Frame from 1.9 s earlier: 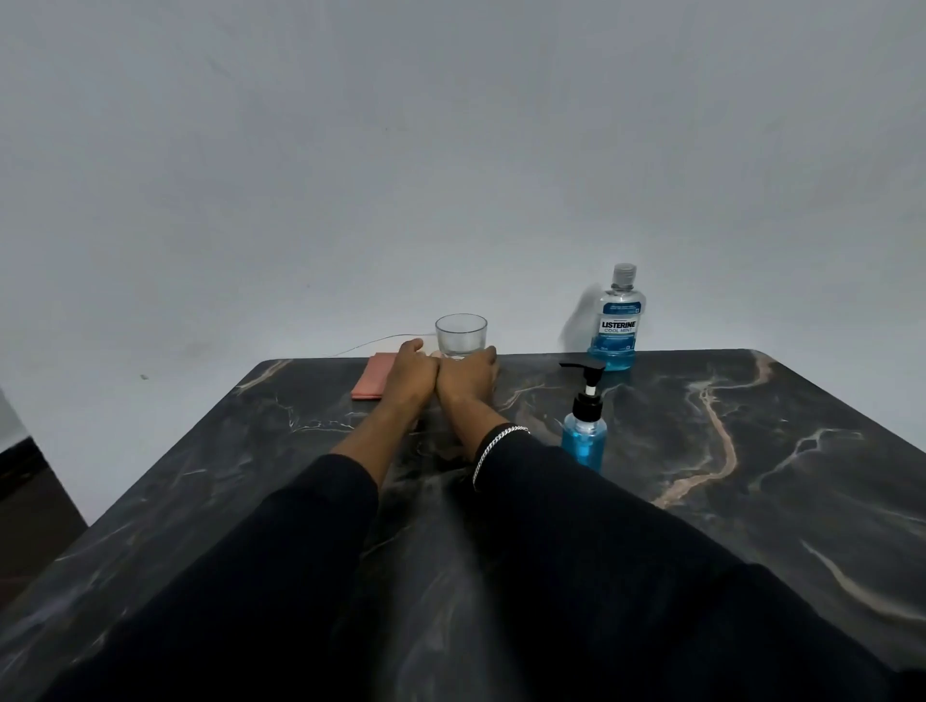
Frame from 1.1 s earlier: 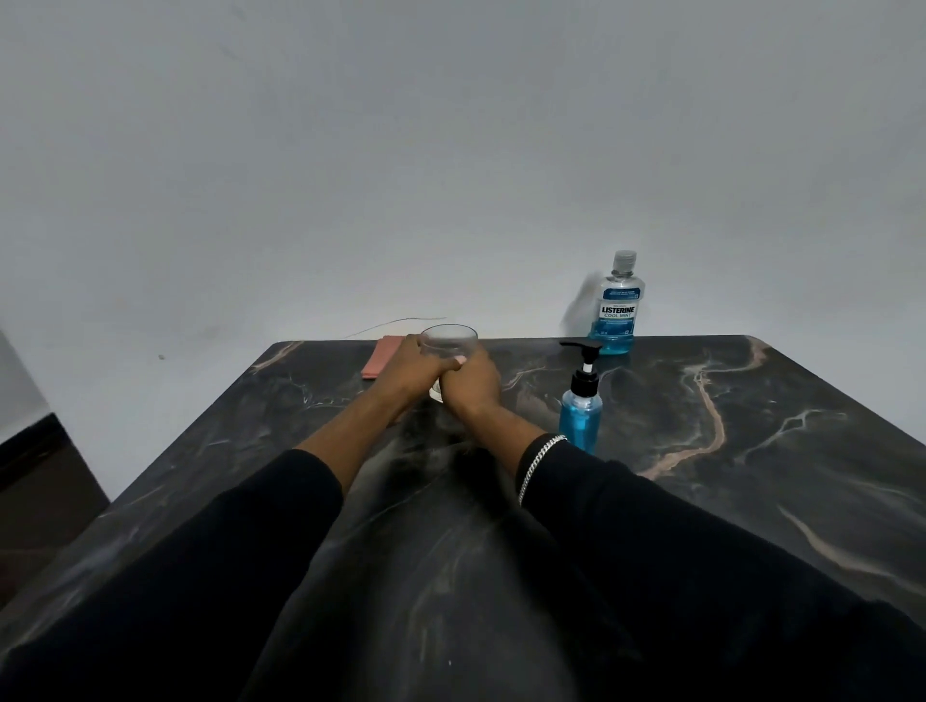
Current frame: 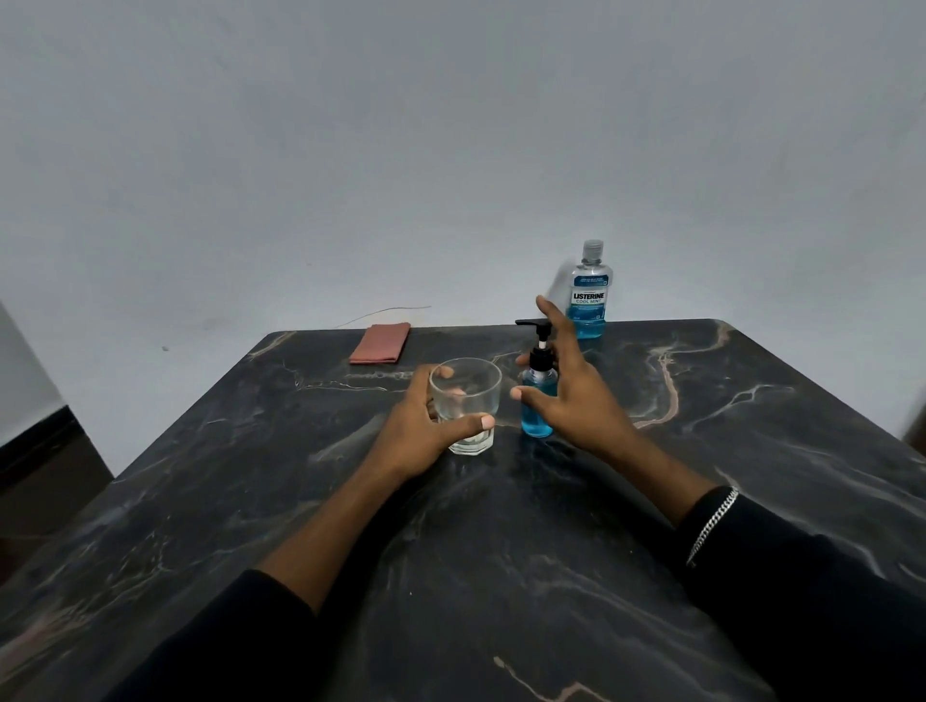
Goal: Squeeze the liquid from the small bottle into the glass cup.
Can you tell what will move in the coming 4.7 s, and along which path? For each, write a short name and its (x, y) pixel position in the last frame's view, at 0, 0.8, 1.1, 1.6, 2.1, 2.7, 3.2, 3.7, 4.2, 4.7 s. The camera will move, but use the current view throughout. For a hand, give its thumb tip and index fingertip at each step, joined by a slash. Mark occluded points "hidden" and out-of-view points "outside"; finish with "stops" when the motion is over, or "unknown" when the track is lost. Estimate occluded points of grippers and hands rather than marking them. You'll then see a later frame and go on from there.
left hand: (493, 422)/(458, 374) (496, 441)/(468, 385) (494, 437)/(465, 383) (495, 437)/(465, 381) (494, 438)/(466, 383) (493, 437)/(465, 383) (494, 437)/(465, 382) (493, 438)/(465, 384) (481, 430)/(449, 375) (478, 444)/(448, 380)
right hand: (509, 388)/(541, 296) (518, 404)/(504, 334) (517, 404)/(499, 333) (517, 407)/(502, 351) (512, 411)/(493, 347) (517, 411)/(498, 357) (514, 412)/(496, 353) (523, 370)/(527, 340) (517, 379)/(532, 355) (517, 410)/(535, 364)

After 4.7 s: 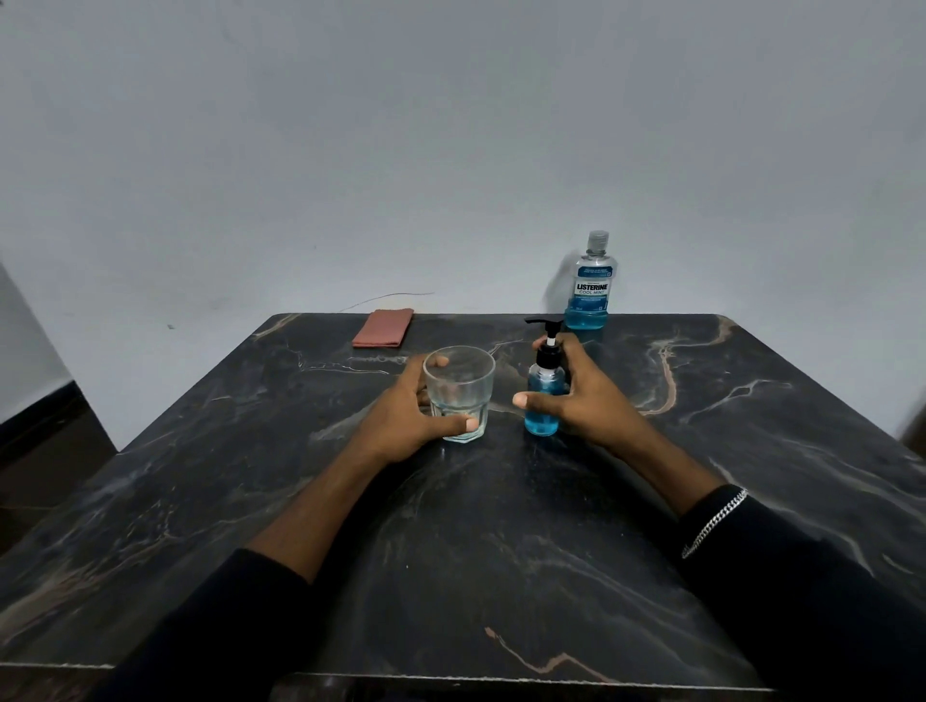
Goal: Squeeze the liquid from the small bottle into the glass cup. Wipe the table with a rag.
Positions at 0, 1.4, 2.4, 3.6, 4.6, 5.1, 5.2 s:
clear glass cup: (460, 394) (472, 302) stops
small blue pump bottle: (546, 384) (517, 293) stops
folded pink rag: (383, 329) (383, 329) (383, 329) (445, 401) (532, 390) (544, 403) (558, 385)
left hand: (478, 428)/(450, 364) (489, 323)/(467, 310) (416, 341)/(408, 342) (377, 401)/(370, 409) (374, 441)/(375, 432) (370, 424)/(373, 431) (372, 422)/(377, 431)
right hand: (516, 396)/(537, 351) (501, 328)/(526, 318) (448, 315)/(455, 323) (430, 390)/(466, 396) (517, 398)/(536, 371) (543, 420)/(544, 389) (550, 392)/(566, 369)

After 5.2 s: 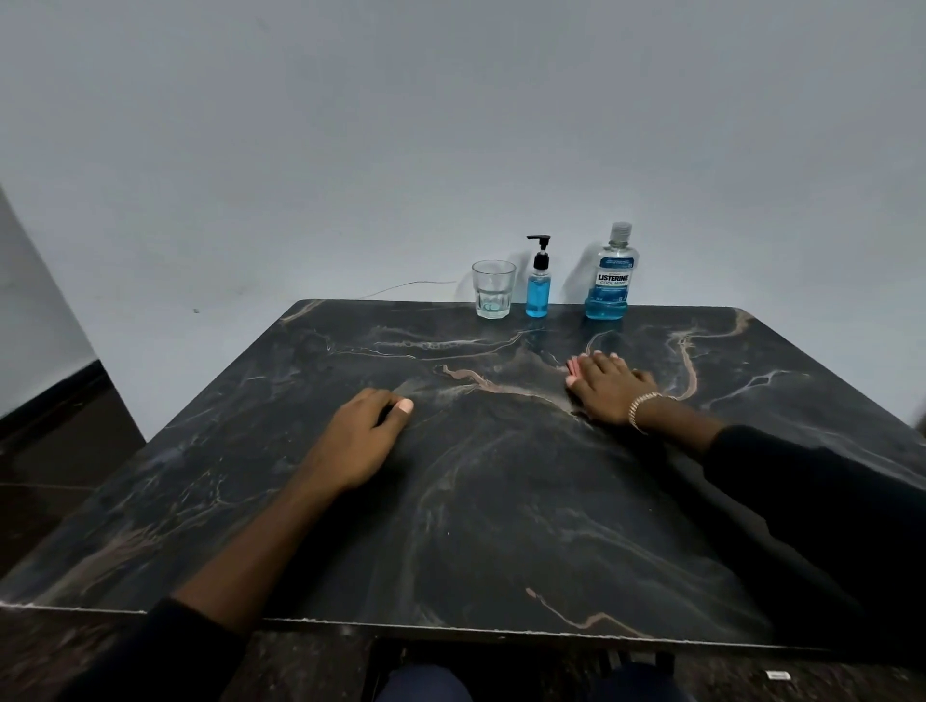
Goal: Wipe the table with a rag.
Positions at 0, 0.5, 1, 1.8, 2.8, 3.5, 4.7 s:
folded pink rag: (577, 372) (384, 416) (691, 389) (403, 435) (548, 426) (462, 372) (433, 311)
left hand: (405, 401)/(407, 411) (358, 362)/(351, 359) (371, 366)/(369, 362) (339, 352)/(326, 342) (375, 371)/(380, 392) (405, 380)/(397, 390) (411, 386)/(399, 391)
right hand: (572, 377)/(585, 356) (360, 448)/(366, 409) (685, 392)/(697, 378) (400, 452)/(396, 413) (545, 443)/(537, 402) (445, 378)/(465, 355) (403, 325)/(435, 317)

